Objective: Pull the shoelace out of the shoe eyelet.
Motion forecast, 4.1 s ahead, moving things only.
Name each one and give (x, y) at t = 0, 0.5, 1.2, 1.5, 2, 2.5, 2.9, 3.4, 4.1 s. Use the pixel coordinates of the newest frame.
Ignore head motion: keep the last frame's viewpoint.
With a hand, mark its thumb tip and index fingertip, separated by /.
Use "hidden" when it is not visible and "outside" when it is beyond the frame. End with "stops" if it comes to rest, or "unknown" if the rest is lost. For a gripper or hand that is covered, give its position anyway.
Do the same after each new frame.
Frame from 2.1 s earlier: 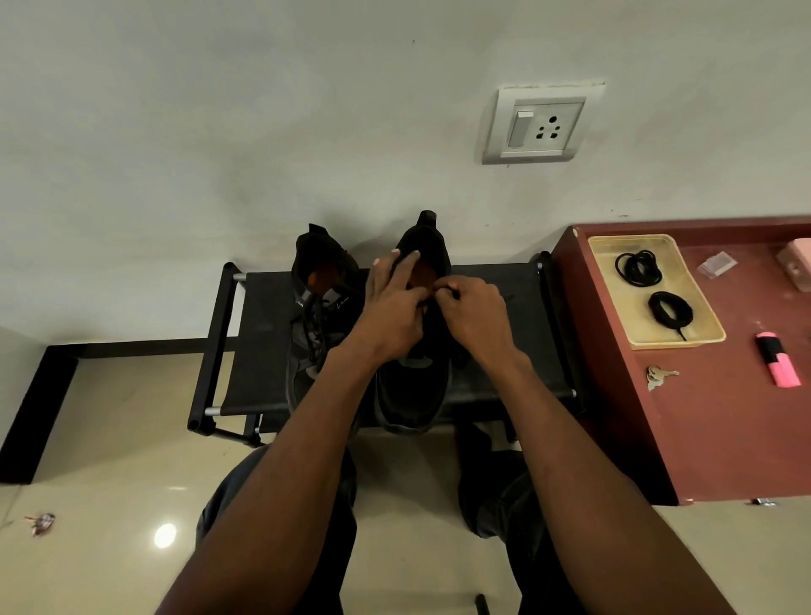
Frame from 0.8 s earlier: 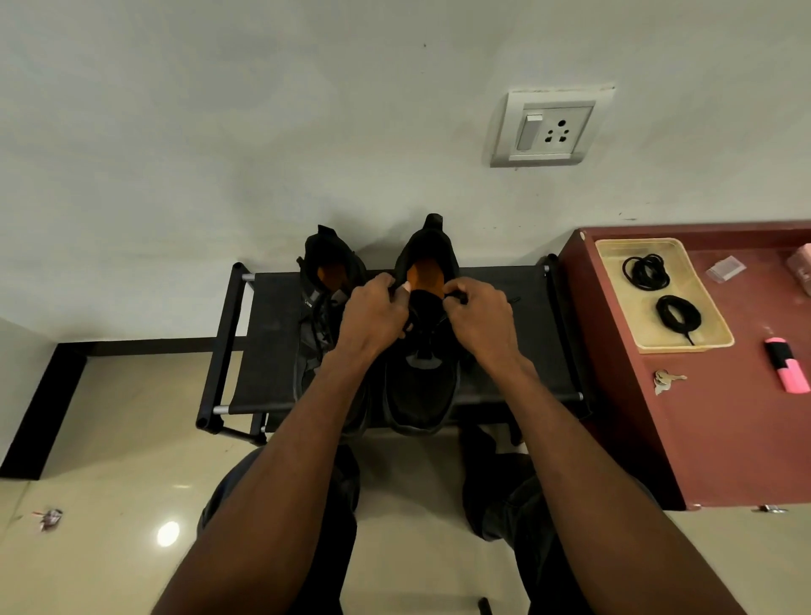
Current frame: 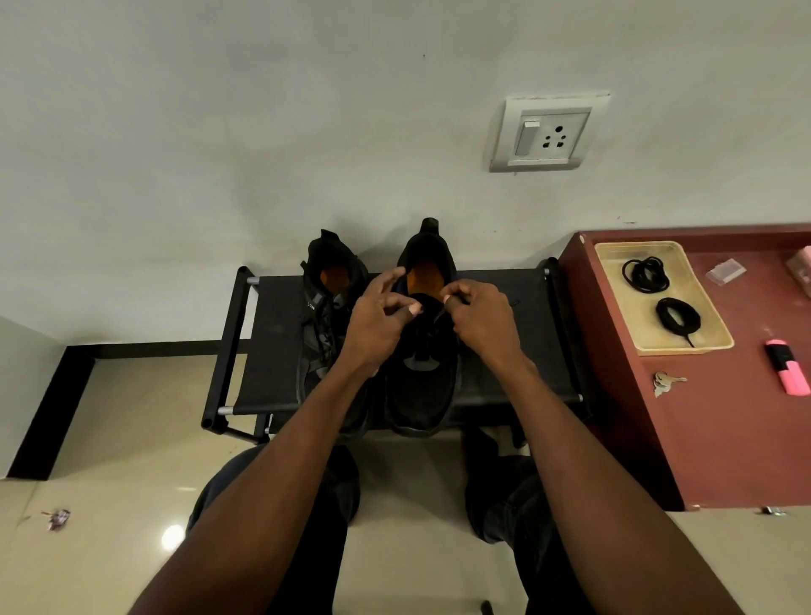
black shoelace: (423, 320) (429, 317) (413, 310) (430, 319) (406, 301) (429, 320) (373, 291) (428, 321) (423, 333)
left hand: (417, 308)/(413, 290) (429, 318)/(438, 292) (402, 286)/(402, 253) (428, 312)/(429, 314) (380, 262)/(382, 225) (430, 317)/(424, 318) (320, 243)/(322, 242) (423, 304)/(428, 307) (418, 291)/(394, 314)

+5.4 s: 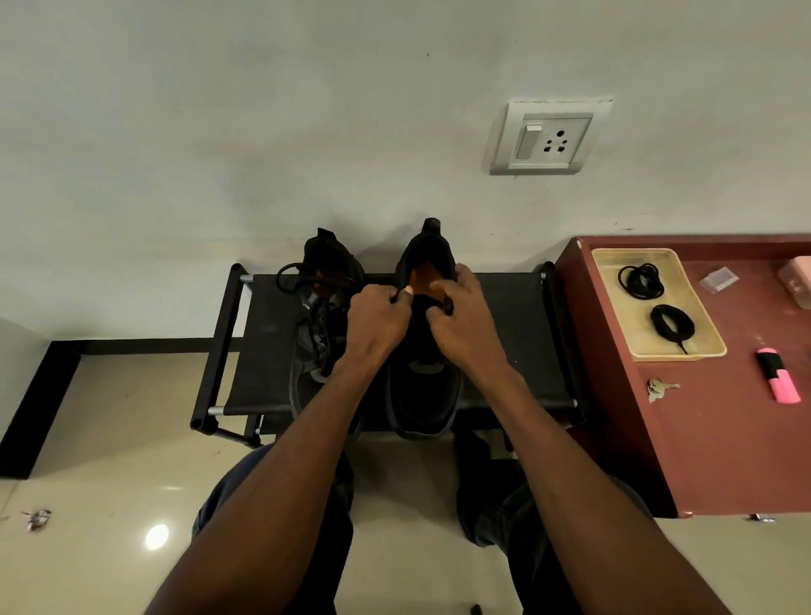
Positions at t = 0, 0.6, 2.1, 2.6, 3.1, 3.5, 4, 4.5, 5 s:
black shoelace: (427, 330) (443, 310) (502, 295) (427, 331) (532, 296) (526, 312) (522, 319) (451, 305) (509, 339)
left hand: (409, 285)/(399, 318) (402, 286)/(392, 316) (407, 288)/(399, 317) (408, 288)/(396, 317) (405, 287)/(396, 315) (413, 301)/(396, 321) (408, 294)/(391, 320) (405, 289)/(395, 307) (412, 293)/(399, 315)
right hand: (436, 307)/(432, 291) (459, 307)/(454, 295) (546, 276)/(541, 261) (429, 328)/(421, 318) (540, 279)/(568, 267) (433, 308)/(453, 284) (437, 313)/(430, 293) (460, 303)/(449, 297) (433, 334)/(426, 325)

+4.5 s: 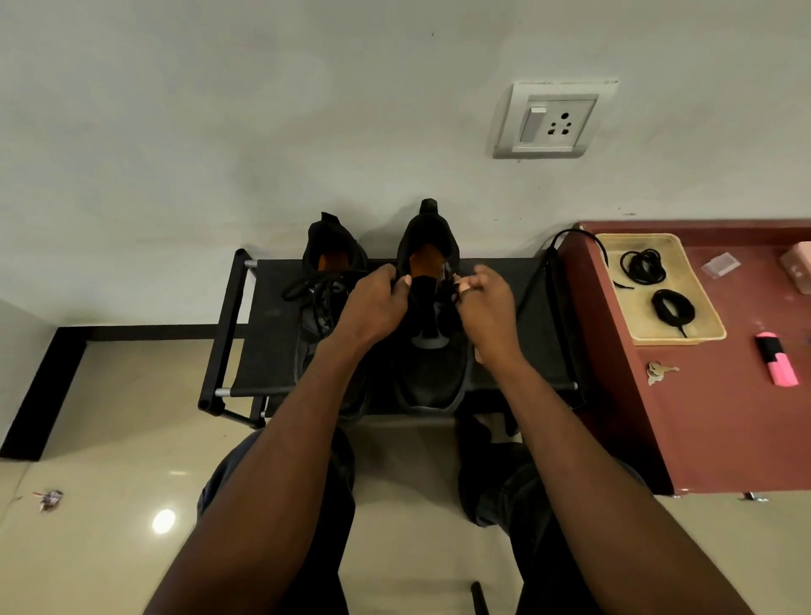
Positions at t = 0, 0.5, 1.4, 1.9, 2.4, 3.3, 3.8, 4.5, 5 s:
black shoelace: (454, 292) (512, 325) (438, 318) (497, 296) (468, 287) (518, 289) (526, 308) (440, 323) (425, 309)
left hand: (409, 276)/(399, 294) (416, 280)/(402, 301) (418, 283)/(405, 303) (410, 281)/(395, 302) (407, 281)/(393, 301) (407, 282)/(394, 302) (402, 289)/(388, 300) (442, 318)/(438, 320) (412, 291)/(425, 265)
right hand: (463, 290)/(452, 285) (436, 321)/(429, 312) (438, 315)/(433, 310) (523, 257)/(522, 243) (489, 263)/(476, 253) (540, 255)/(565, 238) (462, 297)/(479, 269) (445, 297)/(446, 270) (449, 297)/(454, 270)

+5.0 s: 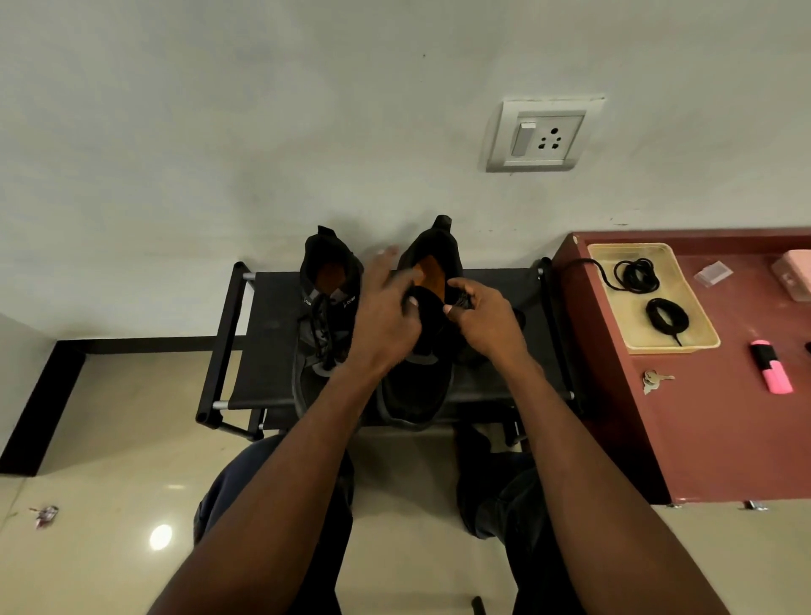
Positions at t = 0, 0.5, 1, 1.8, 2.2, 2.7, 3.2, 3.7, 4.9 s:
black shoelace: (421, 317) (371, 295) (432, 325) (433, 327) (320, 263) (324, 305) (425, 322) (416, 321) (395, 292)
left hand: (408, 300)/(419, 274) (325, 251)/(329, 252) (430, 318)/(433, 317) (430, 324)/(433, 322) (317, 252)/(278, 225) (399, 296)/(389, 312) (430, 310)/(434, 296) (420, 313)/(420, 291) (385, 280)/(388, 258)
right hand: (444, 305)/(448, 278) (444, 307)/(446, 280) (446, 306)/(446, 280) (445, 308)/(445, 282) (452, 308)/(448, 281) (446, 311)/(443, 279) (461, 310)/(449, 279) stops

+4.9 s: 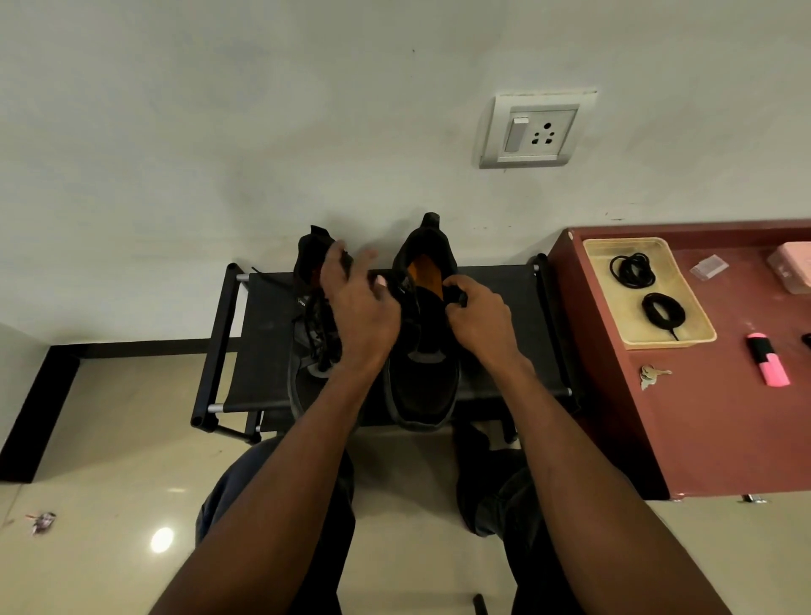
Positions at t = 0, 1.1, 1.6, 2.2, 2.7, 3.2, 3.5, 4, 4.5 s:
black shoelace: (390, 292) (432, 332) (368, 266) (431, 326) (309, 293) (309, 293) (419, 331) (431, 317) (427, 331)
left hand: (379, 279)/(382, 258) (434, 336)/(439, 331) (347, 250)/(354, 249) (433, 318)/(434, 322) (411, 274)/(377, 262) (387, 305)/(376, 319) (403, 293)/(393, 312) (394, 297)/(387, 315) (404, 298)/(397, 317)
right hand: (455, 306)/(445, 279) (455, 305)/(445, 278) (454, 305)/(446, 277) (455, 306)/(446, 278) (440, 309)/(441, 276) (466, 317)/(453, 275) (422, 322)/(414, 313) (443, 309)/(435, 316) (433, 332)/(418, 312)

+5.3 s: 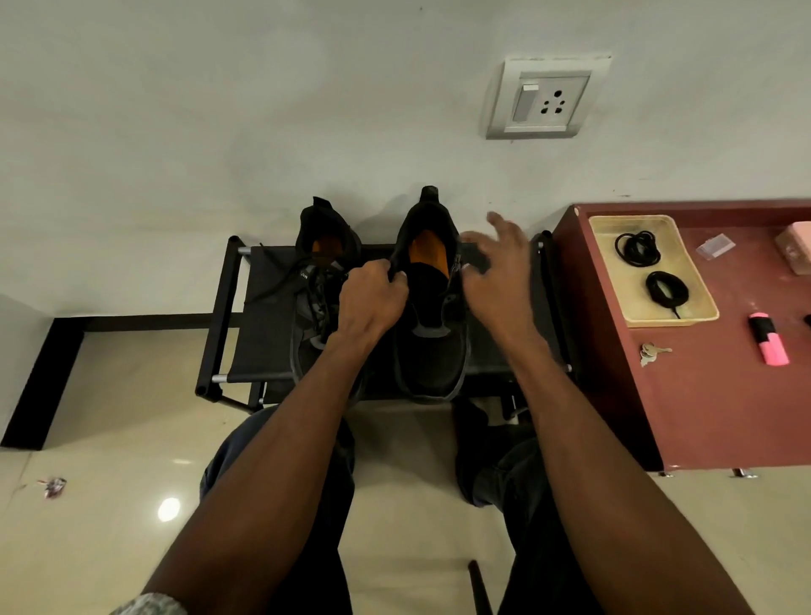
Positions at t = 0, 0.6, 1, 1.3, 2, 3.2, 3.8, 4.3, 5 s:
black shoelace: (456, 285) (489, 269) (421, 310) (438, 290) (506, 282) (452, 293) (490, 295) (470, 292) (480, 283)
left hand: (399, 272)/(394, 291) (386, 276)/(382, 290) (387, 274)/(382, 290) (387, 277)/(382, 293) (414, 286)/(395, 296) (396, 284)/(389, 302) (395, 284)/(390, 299) stops
right hand: (472, 269)/(461, 237) (534, 243)/(532, 229) (420, 309)/(405, 300) (447, 276)/(437, 281) (434, 291)/(457, 268) (462, 286)/(450, 289) (428, 317)/(417, 313) (484, 281)/(481, 272) (501, 252)/(494, 236)

